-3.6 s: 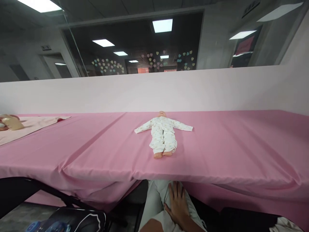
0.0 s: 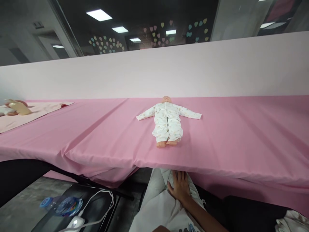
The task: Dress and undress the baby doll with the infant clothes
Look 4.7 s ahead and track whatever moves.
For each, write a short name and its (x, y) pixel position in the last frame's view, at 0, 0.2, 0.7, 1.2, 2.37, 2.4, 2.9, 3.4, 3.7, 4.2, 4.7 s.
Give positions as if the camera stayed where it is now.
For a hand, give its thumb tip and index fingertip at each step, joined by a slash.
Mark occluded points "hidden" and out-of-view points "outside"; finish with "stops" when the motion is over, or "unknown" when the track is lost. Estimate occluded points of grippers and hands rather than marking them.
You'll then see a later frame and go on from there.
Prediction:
right hand: (169, 182)/(173, 170) (169, 182)/(173, 170) (175, 178)/(174, 173) unknown

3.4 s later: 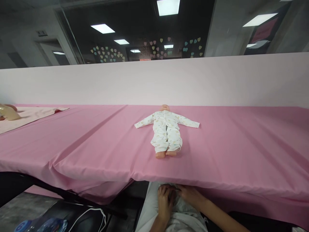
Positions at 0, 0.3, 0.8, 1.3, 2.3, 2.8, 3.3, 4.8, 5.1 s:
left hand: (173, 192)/(176, 190) (173, 192)/(175, 188) (177, 200)/(183, 195) (177, 199)/(183, 196) (179, 202)/(184, 197) (177, 198)/(182, 194) (175, 196)/(180, 191) (175, 194)/(179, 191) (176, 192)/(179, 192)

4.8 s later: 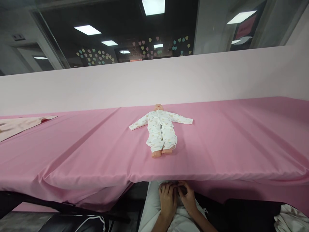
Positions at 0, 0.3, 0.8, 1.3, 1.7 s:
left hand: (174, 191)/(178, 187) (175, 188)/(178, 188) (174, 188)/(177, 188) (175, 196)/(179, 190) (176, 199)/(180, 190)

